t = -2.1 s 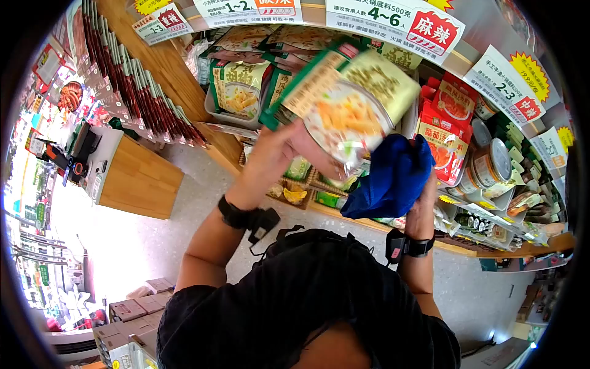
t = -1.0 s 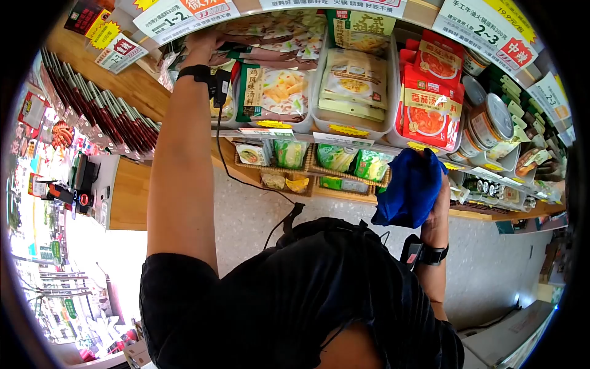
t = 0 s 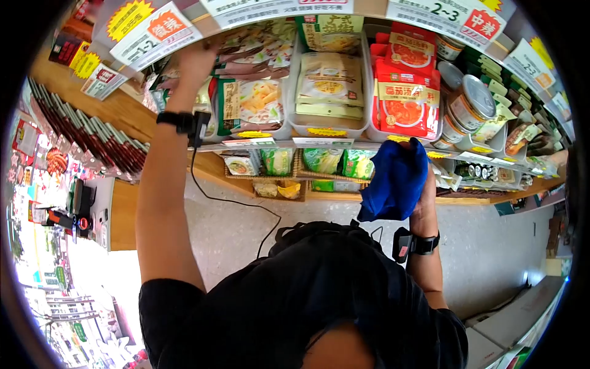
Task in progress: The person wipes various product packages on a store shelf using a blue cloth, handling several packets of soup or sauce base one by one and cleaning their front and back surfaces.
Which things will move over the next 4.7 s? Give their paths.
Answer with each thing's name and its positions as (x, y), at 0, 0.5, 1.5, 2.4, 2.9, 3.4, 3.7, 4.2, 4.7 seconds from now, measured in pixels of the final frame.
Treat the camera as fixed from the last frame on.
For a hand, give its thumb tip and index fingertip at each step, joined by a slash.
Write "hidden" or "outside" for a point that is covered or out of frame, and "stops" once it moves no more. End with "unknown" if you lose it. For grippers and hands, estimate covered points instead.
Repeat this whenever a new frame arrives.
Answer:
blue cloth: (396, 181) (409, 183) (426, 192) (430, 198) (423, 191) (414, 150) (403, 131) (417, 152) (376, 158)
green and cream soup base packet: (330, 81) (330, 81) (334, 76) (332, 77) (339, 70) (362, 98) (368, 114) (371, 126) (319, 116)
left hand: (220, 42)/(211, 34) (313, 115)/(314, 103) (330, 109)/(341, 98) (324, 98)/(322, 99) (322, 69)/(319, 68) (360, 93)/(355, 90) (384, 101)/(392, 105) (299, 103)/(338, 91) (297, 122)/(322, 110)
right hand: (420, 149)/(404, 143) (433, 154)/(416, 146) (452, 170)/(437, 161) (454, 176)/(440, 168) (445, 165)/(430, 159) (420, 179)/(437, 121) (384, 123)/(428, 66) (429, 117)/(428, 111) (388, 124)/(387, 117)

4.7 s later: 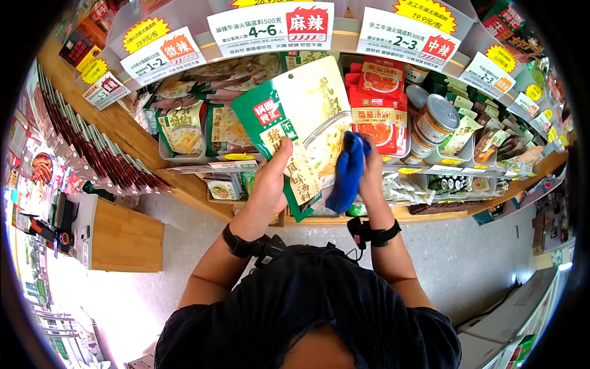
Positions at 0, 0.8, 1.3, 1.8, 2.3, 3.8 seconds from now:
blue cloth: (349, 172) (358, 167) (334, 171) (338, 158) (273, 150) (332, 175)
green and cream soup base packet: (300, 137) (291, 141) (322, 109) (279, 144) (286, 149) (310, 134)
left hand: (283, 140)/(303, 131) (266, 142)/(292, 133) (295, 151)/(273, 116) (261, 187)/(270, 142) (255, 167)/(291, 166) (278, 161)/(253, 127)
right hand: (359, 141)/(358, 136) (353, 133)/(352, 114) (344, 146)/(349, 141) (361, 119)/(361, 109) (270, 155)/(265, 113) (357, 139)/(345, 135)

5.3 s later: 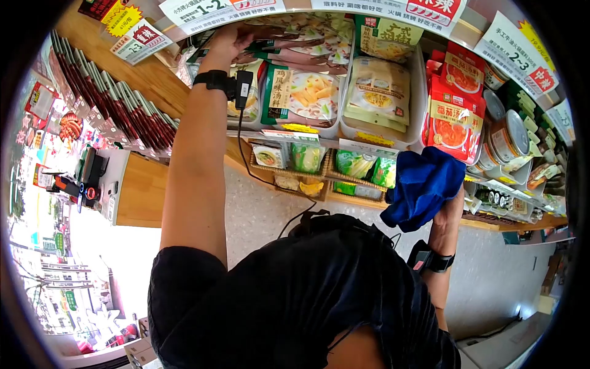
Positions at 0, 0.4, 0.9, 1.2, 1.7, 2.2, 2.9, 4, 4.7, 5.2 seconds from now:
blue cloth: (422, 187) (431, 188) (428, 160) (429, 166) (425, 164) (421, 191) (469, 217) (474, 197) (462, 202) (447, 188)
green and cream soup base packet: (378, 92) (378, 92) (378, 92) (378, 92) (378, 92) (378, 92) (390, 92) (459, 141) (447, 163) (436, 138)
left hand: (241, 21)/(245, 23) (235, 28)/(228, 33) (396, 142)/(401, 119) (426, 148)/(430, 144) (409, 96)/(415, 96) (404, 146)/(411, 149) (378, 121)/(380, 109) (474, 120)/(474, 126) (442, 104)/(456, 121) (427, 156)/(441, 144)
right hand: (460, 168)/(438, 154) (466, 170)/(446, 156) (468, 148)/(441, 130) (468, 148)/(442, 130) (469, 168)/(441, 145) (446, 186)/(434, 166) (493, 214)/(476, 198) (457, 211)/(460, 171) (467, 164)/(467, 156) (437, 169)/(445, 150)

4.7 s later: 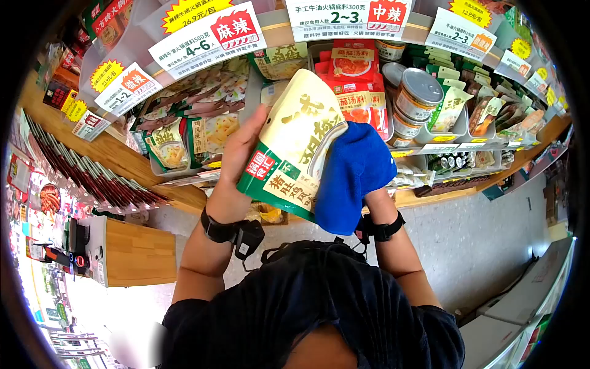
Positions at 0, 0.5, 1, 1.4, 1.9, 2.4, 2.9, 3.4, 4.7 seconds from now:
blue cloth: (354, 175) (337, 169) (342, 180) (364, 195) (278, 207) (271, 189) (305, 231) (286, 213) (318, 180)
green and cream soup base packet: (297, 148) (276, 134) (271, 166) (264, 189) (219, 237) (203, 200) (231, 189) (227, 184) (178, 113)
left hand: (259, 106)/(293, 109) (269, 150)/(296, 135) (256, 181)/(281, 162) (249, 184)/(258, 174) (231, 209)/(223, 162) (210, 214)/(220, 160) (281, 204)/(263, 156) (267, 172)/(250, 145) (164, 125)/(172, 122)
right hand: (342, 139)/(343, 132) (319, 157)/(320, 137) (319, 165)/(320, 138) (342, 202)/(318, 174) (251, 213)/(257, 176) (260, 182)/(268, 143) (289, 201)/(281, 178) (261, 188)/(258, 175) (301, 175)/(306, 156)

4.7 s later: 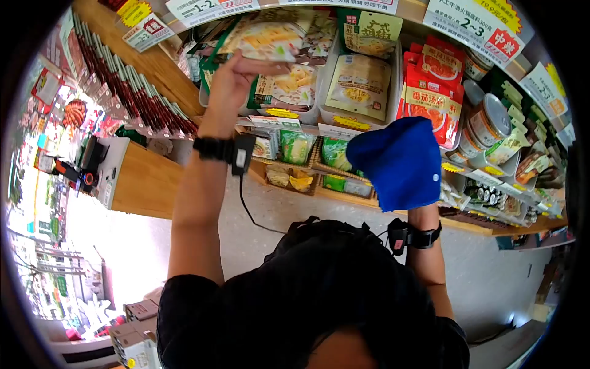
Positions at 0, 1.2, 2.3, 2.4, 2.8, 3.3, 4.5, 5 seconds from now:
blue cloth: (399, 162) (426, 182) (448, 203) (446, 205) (447, 207) (448, 184) (412, 139) (404, 135)
green and cream soup base packet: (263, 42) (250, 43) hidden hidden hidden hidden hidden hidden
green and cream soup base packet: (360, 86) (360, 86) (370, 82) (374, 80) (375, 78) (406, 75) (396, 79) (391, 88)
left hand: (239, 51)/(248, 51) (223, 37)/(222, 41) (334, 107)/(334, 104) (339, 100)/(341, 99) (350, 91)/(352, 92) (361, 44)/(371, 45) (348, 107)/(371, 109) (342, 86)/(378, 89)
right hand: (383, 151)/(395, 134) (414, 167)/(432, 156) (442, 187)/(455, 183) (442, 190)/(453, 185) (442, 191)/(454, 188) (435, 180)/(451, 156) (363, 145)/(369, 120) (390, 112)/(402, 88)

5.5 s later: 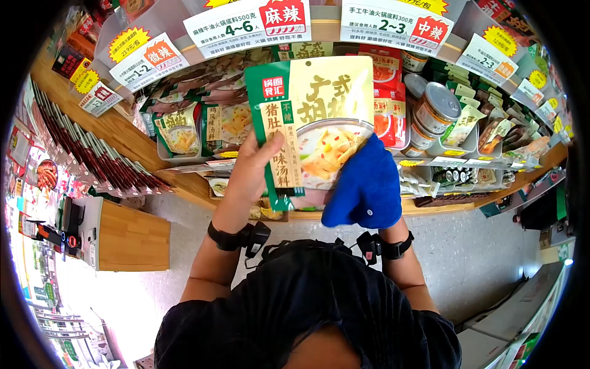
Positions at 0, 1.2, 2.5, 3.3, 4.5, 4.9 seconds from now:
blue cloth: (367, 186) (323, 159) (336, 194) (328, 192) (350, 201) (348, 206)
green and cream soup base packet: (312, 131) (282, 162) (301, 131) (196, 76) hidden hidden
left hand: (281, 136)/(283, 120) (261, 160)/(310, 149) (262, 155)/(249, 132) (167, 85)/(172, 82) (162, 72)/(158, 57) (160, 81)/(164, 64)
right hand: (344, 194)/(350, 170) (305, 140)/(310, 110) (321, 188)/(328, 157) (318, 190)/(317, 166) (338, 199)/(351, 172) (334, 198)/(351, 173)

